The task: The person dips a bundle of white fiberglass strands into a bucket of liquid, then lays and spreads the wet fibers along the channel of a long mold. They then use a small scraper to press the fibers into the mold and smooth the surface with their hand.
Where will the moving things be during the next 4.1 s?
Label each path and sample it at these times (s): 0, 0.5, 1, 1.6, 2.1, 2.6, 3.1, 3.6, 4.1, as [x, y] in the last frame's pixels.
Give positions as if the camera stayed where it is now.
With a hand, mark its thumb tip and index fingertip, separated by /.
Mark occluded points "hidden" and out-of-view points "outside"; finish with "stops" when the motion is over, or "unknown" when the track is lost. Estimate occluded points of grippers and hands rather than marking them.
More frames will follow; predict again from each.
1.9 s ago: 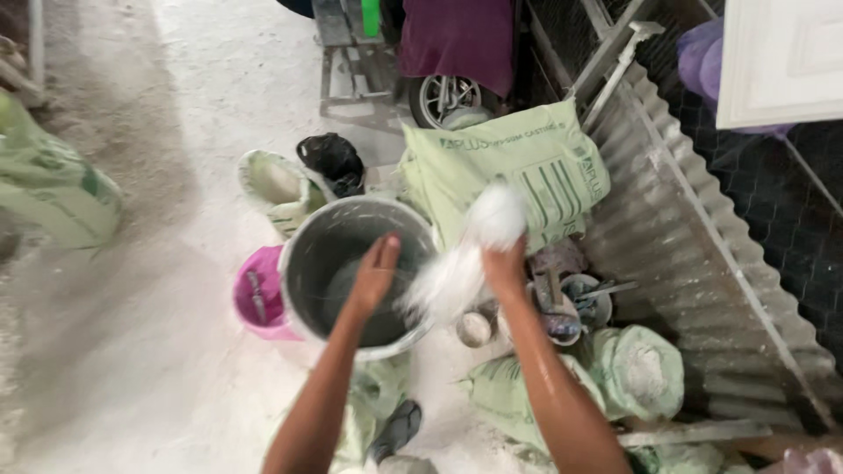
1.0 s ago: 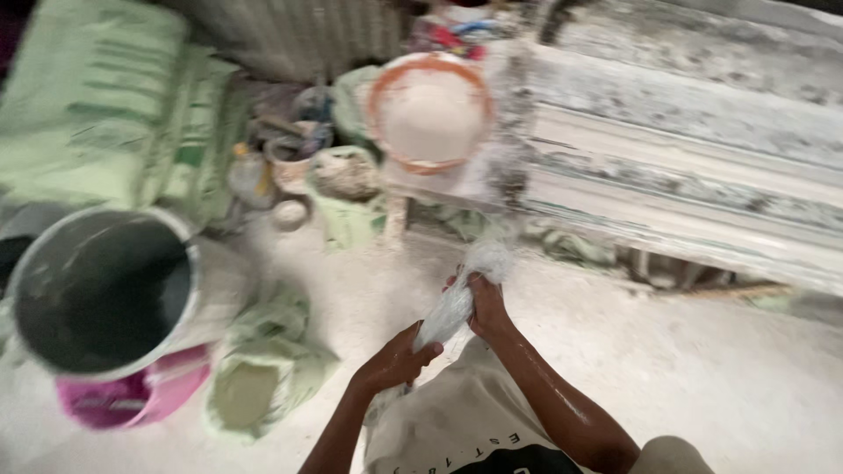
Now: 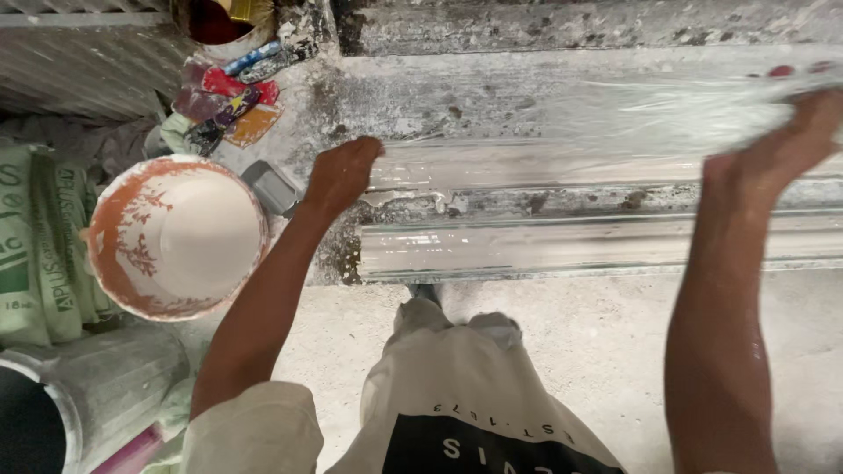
bundle of white fiberglass strands: [731, 116] [573, 144] [622, 164] [695, 149] [765, 116] [738, 115] [711, 130] [812, 115] outside
left hand: [369, 155]/[374, 152] [433, 171]/[438, 165] [377, 167]/[356, 143] [359, 172]/[341, 155] [439, 183]/[440, 178] [489, 193]/[495, 189] [590, 191]/[586, 177] [557, 171]/[538, 157] [541, 170]/[527, 161]
right hand: [815, 95]/[795, 81] [588, 133]/[589, 115] [639, 151]/[638, 152] [712, 137]/[704, 125] [777, 106]/[770, 102] [760, 106]/[758, 81] [742, 104]/[735, 86] [827, 102]/[815, 86] outside

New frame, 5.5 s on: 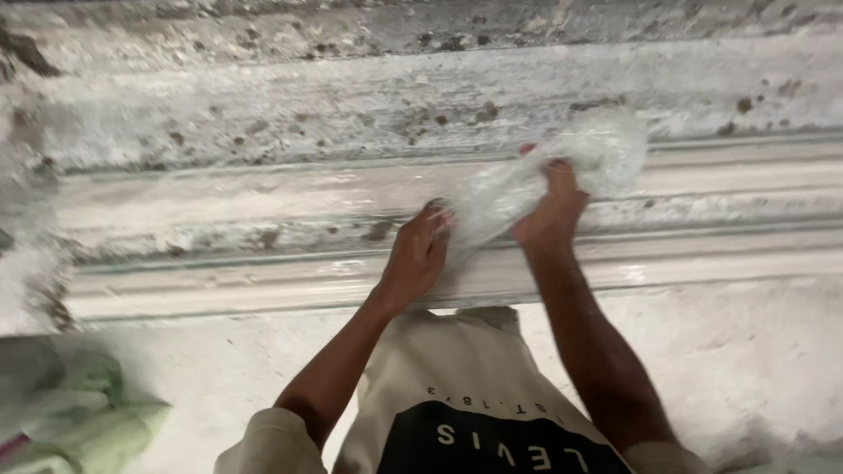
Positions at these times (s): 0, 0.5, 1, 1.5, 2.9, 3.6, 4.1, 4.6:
bundle of white fiberglass strands: [543, 174] [665, 140] [776, 127] outside [838, 145] outside outside outside
left hand: [435, 222]/[436, 210] [454, 204]/[439, 184] [451, 193]/[434, 179] [483, 196]/[476, 184] [726, 201]/[708, 192] [759, 205]/[760, 199] [808, 211]/[803, 198] outside/[826, 178]
right hand: [571, 149]/[568, 129] [687, 115]/[686, 94] [792, 114]/[778, 100] outside outside outside outside outside

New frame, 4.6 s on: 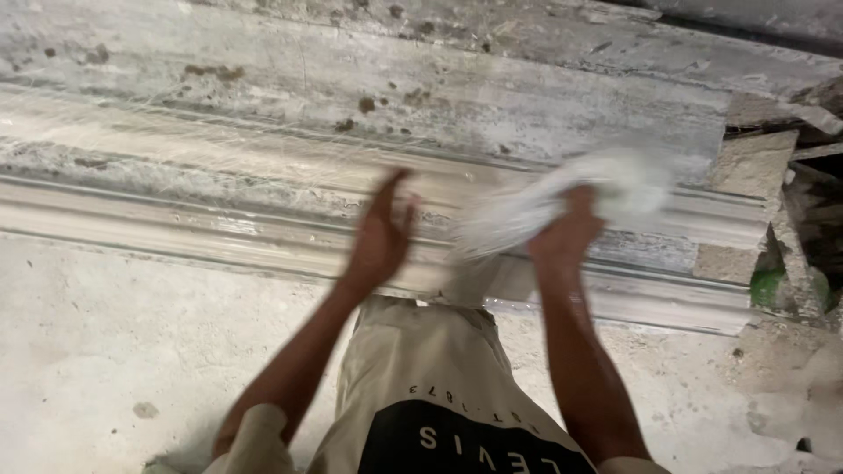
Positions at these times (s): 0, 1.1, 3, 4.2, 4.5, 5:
bundle of white fiberglass strands: [566, 191] [746, 218] [794, 247] outside outside outside
left hand: [408, 209]/[405, 189] [469, 209]/[459, 183] [681, 260]/[678, 240] [795, 270]/[782, 248] [710, 235]/[704, 232] [783, 282]/[774, 278]
right hand: [609, 178]/[600, 156] [761, 219]/[770, 212] [828, 247]/[830, 233] outside outside outside

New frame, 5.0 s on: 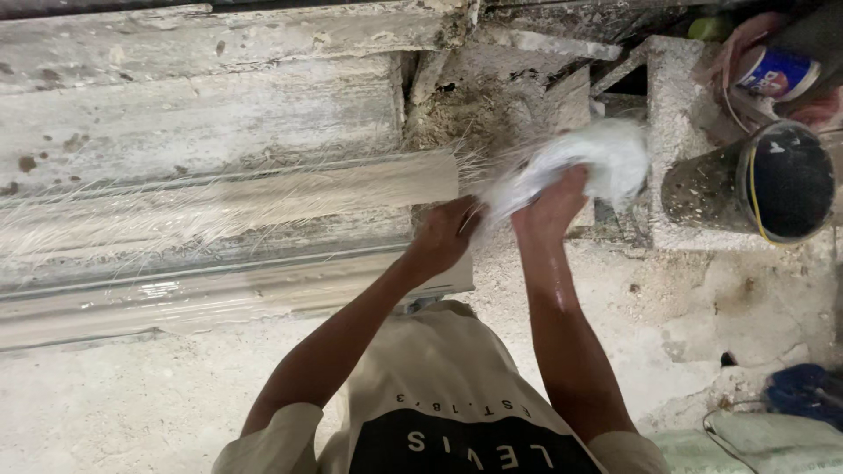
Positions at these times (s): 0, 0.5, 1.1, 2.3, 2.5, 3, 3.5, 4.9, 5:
bundle of white fiberglass strands: [569, 155] [741, 117] [607, 43] outside outside outside outside outside outside
left hand: [474, 216]/[475, 215] [398, 163]/[371, 134] [245, 183]/[241, 190] outside outside outside outside outside outside
right hand: [597, 161]/[576, 139] [787, 119]/[758, 80] [693, 14]/outside outside outside outside outside outside outside

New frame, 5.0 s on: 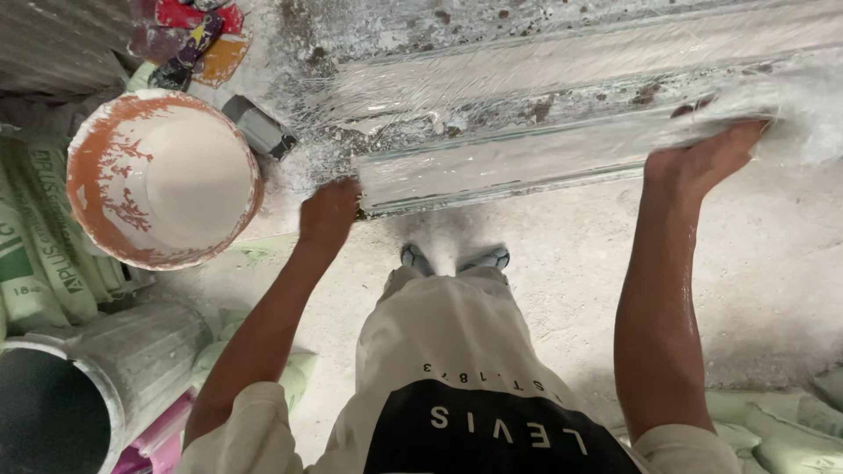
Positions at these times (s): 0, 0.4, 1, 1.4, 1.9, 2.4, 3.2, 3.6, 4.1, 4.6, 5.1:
bundle of white fiberglass strands: [757, 112] [547, 160] [581, 176] [779, 100] [628, 149] [796, 83] [753, 114] outside outside outside outside
left hand: [347, 193]/[345, 189] [444, 219]/[447, 214] [415, 204]/[409, 182] [450, 199]/[450, 197] [513, 209]/[516, 208] [523, 177]/[492, 161] [651, 184]/[648, 176] [606, 158]/[592, 142] [624, 162]/[613, 149] [726, 158]/[719, 157] [795, 151]/[791, 152]
right hand: [768, 113]/[747, 91] [559, 155]/[537, 138] [614, 170]/[594, 154] [784, 109]/[755, 81] [646, 140]/[626, 123] outside/[832, 24] [813, 102]/[795, 71] outside outside outside outside

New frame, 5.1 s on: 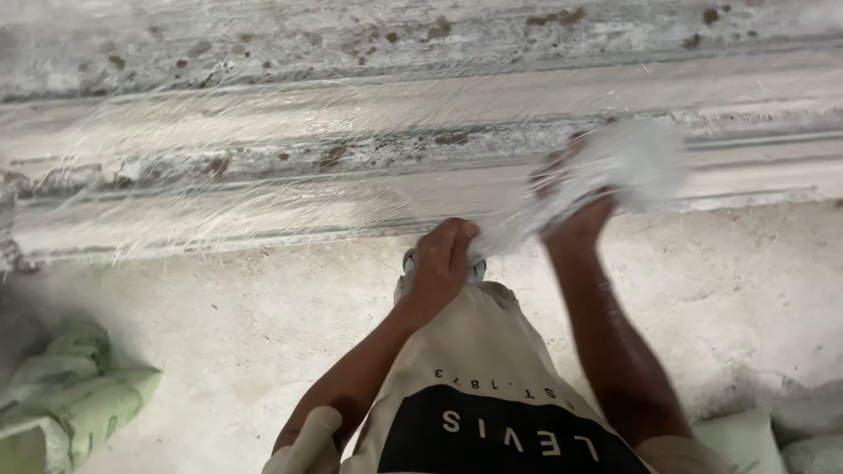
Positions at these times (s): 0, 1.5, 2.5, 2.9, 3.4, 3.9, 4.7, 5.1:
bundle of white fiberglass strands: [599, 171] outside [774, 172] outside outside outside outside outside
left hand: [468, 231]/[472, 231] [514, 205]/[513, 197] [655, 214]/[652, 212] [665, 189]/[643, 168] [675, 193]/[648, 182] [786, 199]/[769, 204] [708, 182]/[687, 161] outside
right hand: [632, 166]/[598, 139] outside [789, 168]/[768, 137] outside outside outside outside outside

